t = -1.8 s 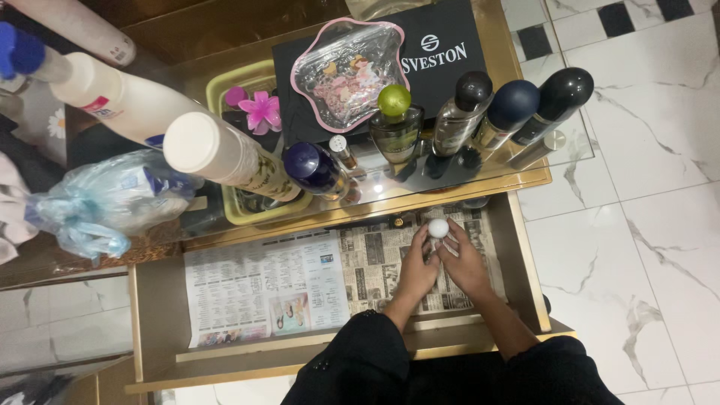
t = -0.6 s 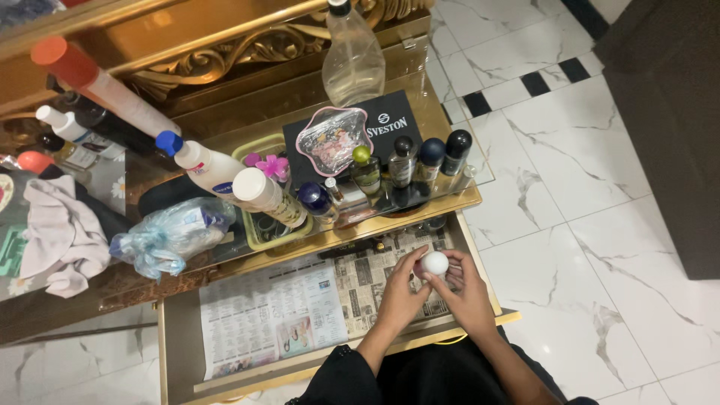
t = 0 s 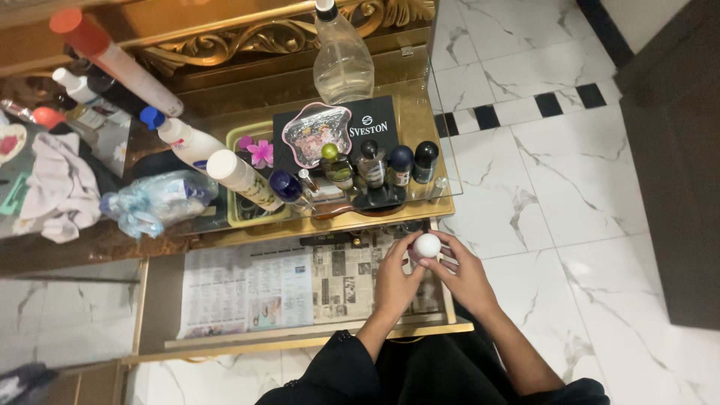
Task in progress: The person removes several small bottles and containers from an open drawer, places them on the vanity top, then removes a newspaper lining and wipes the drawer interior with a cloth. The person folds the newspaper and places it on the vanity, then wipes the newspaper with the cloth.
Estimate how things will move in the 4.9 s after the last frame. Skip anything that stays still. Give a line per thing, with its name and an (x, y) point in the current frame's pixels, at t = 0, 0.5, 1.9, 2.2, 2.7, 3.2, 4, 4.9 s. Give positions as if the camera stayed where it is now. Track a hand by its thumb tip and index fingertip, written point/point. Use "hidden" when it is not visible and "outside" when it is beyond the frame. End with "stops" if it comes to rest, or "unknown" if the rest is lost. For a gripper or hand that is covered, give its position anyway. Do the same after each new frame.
pink roll-on deodorant with white cap: (425, 247) (447, 239) (438, 125) (418, 116) (404, 117) (394, 127) (389, 120) (363, 133)
left hand: (427, 261)/(420, 231) (467, 249)/(443, 228) (456, 138)/(445, 117) (432, 111)/(417, 101) (410, 128)/(392, 109) (399, 144)/(376, 120) (396, 132)/(370, 102) (413, 113)/(397, 88)
right hand: (423, 262)/(430, 232) (461, 253)/(456, 224) (444, 131)/(443, 109) (425, 117)/(423, 97) (414, 112)/(413, 92) (403, 128)/(401, 108) (400, 126)/(400, 84) (418, 105)/(414, 80)

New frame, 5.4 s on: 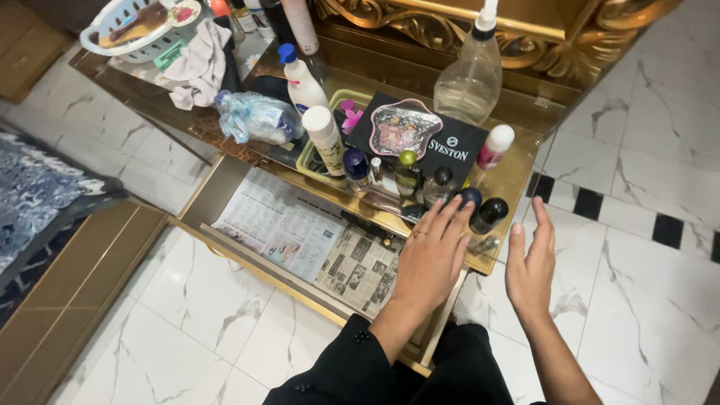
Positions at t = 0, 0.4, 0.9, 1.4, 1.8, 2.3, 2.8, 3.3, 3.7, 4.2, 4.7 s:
left hand: (467, 239)/(469, 204) (420, 290)/(416, 252) (382, 313)/(375, 274) (358, 346)/(354, 308) (350, 321)/(351, 286) (346, 280)/(357, 253) (360, 273)/(370, 248) (373, 275)/(381, 252) (379, 274)/(388, 256) (385, 276)/(391, 260) (388, 278)/(396, 265)
right hand: (518, 226)/(537, 200) (446, 284)/(470, 256) (396, 320)/(422, 284) (380, 350)/(403, 314) (374, 331)/(398, 301) (369, 290)/(396, 269) (387, 286)/(415, 274) (394, 279)/(420, 268) (396, 282)/(423, 270) (402, 279)/(416, 276) (412, 276)/(426, 274)

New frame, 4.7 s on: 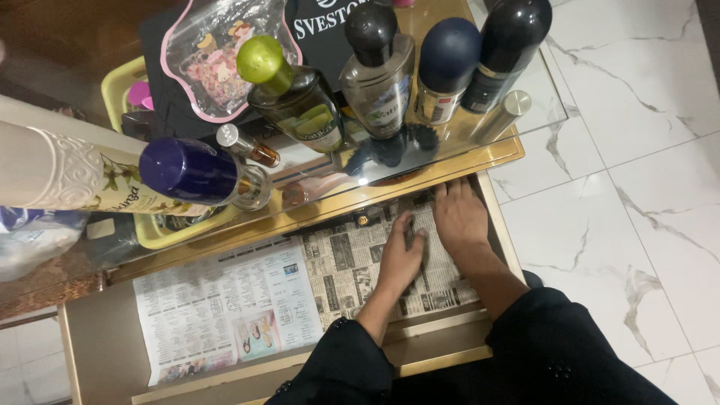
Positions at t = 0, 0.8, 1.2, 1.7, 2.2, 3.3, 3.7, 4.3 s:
small clear round plastic container: hidden (422, 237) (443, 224) (472, 155) (473, 141) (456, 135) (463, 126) (463, 126)
left hand: (423, 230)/(408, 210) (423, 251)/(414, 216) (445, 246)/(426, 198) (492, 178)/(446, 140) (483, 169)/(444, 132) (426, 173)/(430, 149) (417, 206)/(424, 191) (370, 235)/(356, 217)
right hand: (438, 201)/(447, 184) (420, 253)/(435, 225) (454, 246)/(477, 204) (475, 202)/(505, 161) (464, 205)/(499, 152) (440, 194)/(484, 141) (450, 209)/(469, 172) (412, 211)/(426, 180)

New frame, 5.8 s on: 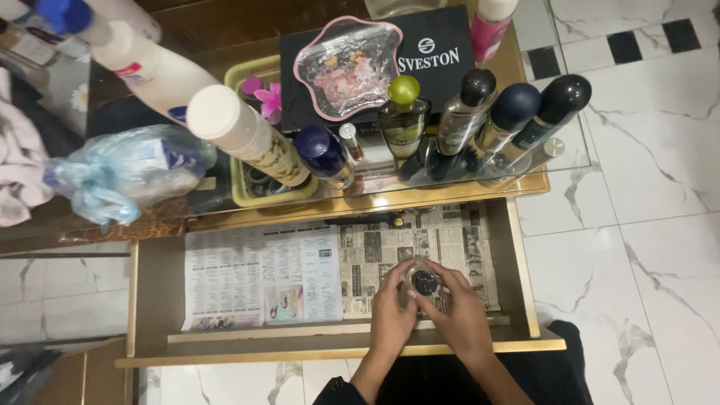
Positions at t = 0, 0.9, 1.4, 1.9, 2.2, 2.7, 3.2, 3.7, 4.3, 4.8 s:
slim clear glass bottle with black cap: (423, 282) (366, 304) (240, 284) (137, 195) (124, 164) (93, 134) (97, 129) (98, 121) (124, 130) (124, 130)
left hand: (413, 295)/(412, 259) (364, 334)/(346, 289) (230, 323)/(201, 274) (124, 222)/(83, 176) (104, 186)/(64, 140) (67, 152)/(39, 105) (75, 142)/(48, 104) (91, 148)/(39, 113) (210, 212)/(201, 176) (287, 241)/(280, 216)
right hand: (413, 295)/(424, 258) (364, 338)/(358, 274) (213, 333)/(221, 251) (87, 228)/(92, 169) (72, 186)/(90, 134) (49, 146)/(64, 105) (36, 135)/(61, 103) (58, 150)/(88, 109) (232, 214)/(236, 177) (344, 236)/(348, 210)

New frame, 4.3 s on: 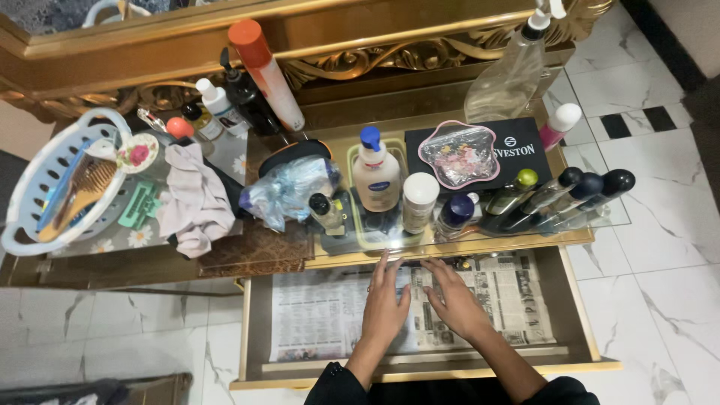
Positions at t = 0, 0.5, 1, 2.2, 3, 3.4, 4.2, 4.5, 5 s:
dark glasses case with green lettering: hidden hidden hidden (407, 302) (377, 280) (381, 267) (377, 256) stops
left hand: (408, 287)/(399, 260) (444, 311)/(434, 291) (408, 299)/(401, 284) (388, 300)/(379, 296) (355, 280)/(343, 272) (355, 268)/(345, 258) (380, 277)/(366, 265) (434, 294)/(429, 281) (496, 297)/(493, 285)
right hand: (425, 290)/(424, 262) (488, 310)/(484, 289) (444, 301)/(452, 287) (429, 308)/(439, 296) (392, 280)/(406, 268) (395, 271)/(408, 261) (404, 282)/(413, 267) (449, 292)/(453, 279) (502, 286)/(519, 270)

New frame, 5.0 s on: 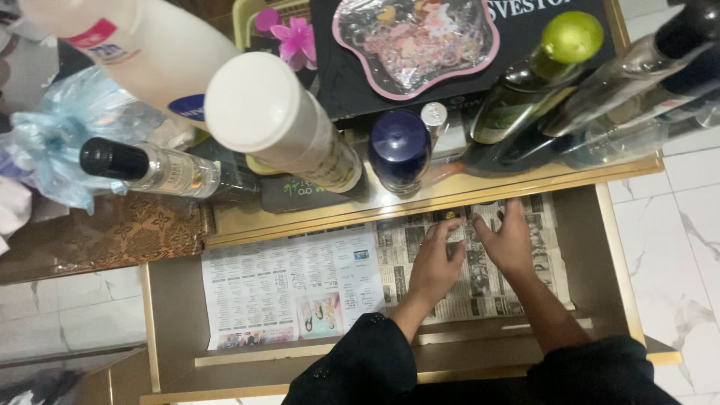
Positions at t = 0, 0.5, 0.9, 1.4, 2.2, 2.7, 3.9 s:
black-capped glass bottle of amber liquid: hidden (489, 210) (481, 247) (439, 275) (294, 291) (242, 215) (246, 179)
left hand: (465, 243)/(460, 222) (481, 245)/(465, 210) (472, 271)/(476, 224) (434, 306)/(424, 258) (256, 392)/(191, 340) (170, 302)/(88, 254) (175, 220)/(108, 178)
right hand: (475, 217)/(502, 186) (475, 215)/(509, 190) (469, 259)/(495, 233) (420, 305)/(445, 259) outside/(203, 335) (62, 356)/(69, 226) (120, 267)/(136, 165)

